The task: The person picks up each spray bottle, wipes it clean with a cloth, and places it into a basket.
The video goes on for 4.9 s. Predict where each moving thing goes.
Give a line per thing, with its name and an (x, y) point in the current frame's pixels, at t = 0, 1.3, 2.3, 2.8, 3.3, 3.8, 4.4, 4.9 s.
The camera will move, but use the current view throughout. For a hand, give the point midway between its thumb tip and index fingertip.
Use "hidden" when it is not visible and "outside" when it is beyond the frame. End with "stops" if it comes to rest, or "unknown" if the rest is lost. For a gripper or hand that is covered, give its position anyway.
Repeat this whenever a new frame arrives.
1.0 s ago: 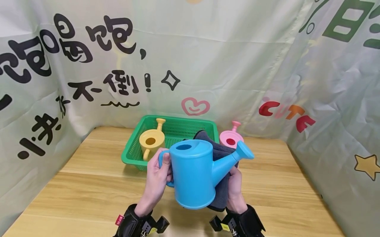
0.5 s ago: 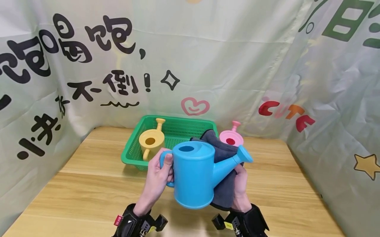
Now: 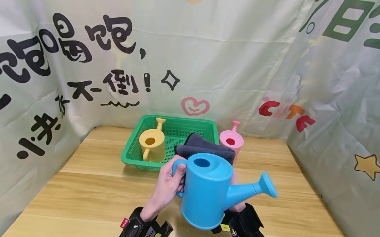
blue watering can: (205, 191) (191, 167) (195, 156) (187, 146) (189, 148) (194, 151) (186, 146) (187, 146)
dark gray cloth: (207, 148) (222, 171) (222, 158) (215, 157) (216, 155) (219, 156) (212, 158) (213, 157)
left hand: (190, 166) (170, 156) (184, 171) (182, 169) (189, 172) (192, 175) (186, 169) (187, 171)
right hand: (244, 185) (222, 154) (222, 159) (201, 172) (209, 165) (220, 158) (200, 174) (204, 171)

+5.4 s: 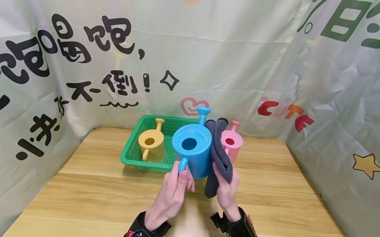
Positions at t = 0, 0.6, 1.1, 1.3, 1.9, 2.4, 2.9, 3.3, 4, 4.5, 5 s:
blue watering can: (192, 150) (189, 147) (185, 146) (186, 147) (190, 149) (185, 145) (187, 147) (192, 150) (185, 146) (186, 147) (194, 151)
dark gray cloth: (218, 157) (213, 156) (212, 155) (213, 154) (215, 155) (212, 155) (213, 156) (219, 156) (212, 154) (211, 155) (219, 156)
left hand: (192, 175) (188, 172) (186, 171) (186, 171) (188, 173) (185, 170) (185, 172) (190, 175) (185, 170) (186, 171) (192, 176)
right hand: (219, 158) (205, 170) (203, 172) (209, 165) (214, 160) (203, 171) (214, 160) (221, 156) (205, 168) (207, 166) (219, 156)

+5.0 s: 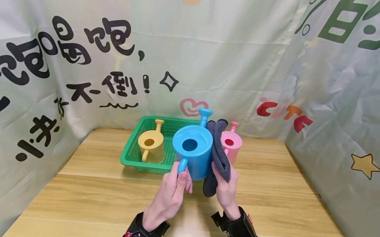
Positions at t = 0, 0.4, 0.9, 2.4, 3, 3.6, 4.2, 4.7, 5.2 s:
blue watering can: (193, 151) (190, 150) (190, 150) (192, 151) (192, 152) (190, 153) (182, 146) (179, 140) (174, 140)
left hand: (192, 176) (189, 175) (189, 174) (192, 176) (191, 175) (185, 169) (180, 165) (174, 158) (161, 147)
right hand: (219, 156) (211, 163) (210, 162) (216, 159) (218, 158) (221, 154) (231, 150) (235, 148) (239, 146)

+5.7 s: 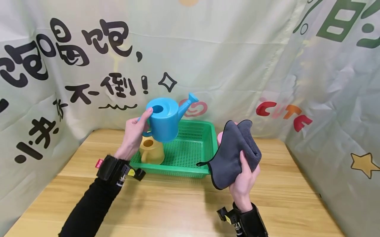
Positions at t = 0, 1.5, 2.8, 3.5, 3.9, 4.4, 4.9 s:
blue watering can: (163, 119) (177, 128) (175, 139) (175, 142) (175, 142) (175, 142) (173, 139)
dark gray cloth: (234, 155) (254, 151) (252, 152) (252, 152) (254, 152) (255, 152) (258, 152)
left hand: (149, 120) (170, 118) (180, 124) (185, 136) (181, 139) (182, 137) (208, 136)
right hand: (247, 145) (272, 145) (269, 145) (268, 145) (272, 144) (274, 144) (278, 145)

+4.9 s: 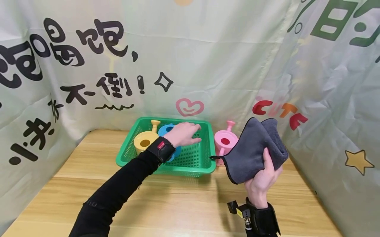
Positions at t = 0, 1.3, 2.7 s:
pink watering can: (225, 144) (228, 145) (220, 134)
left hand: (204, 136) (227, 148) (208, 138)
right hand: (274, 143) (279, 144) (263, 143)

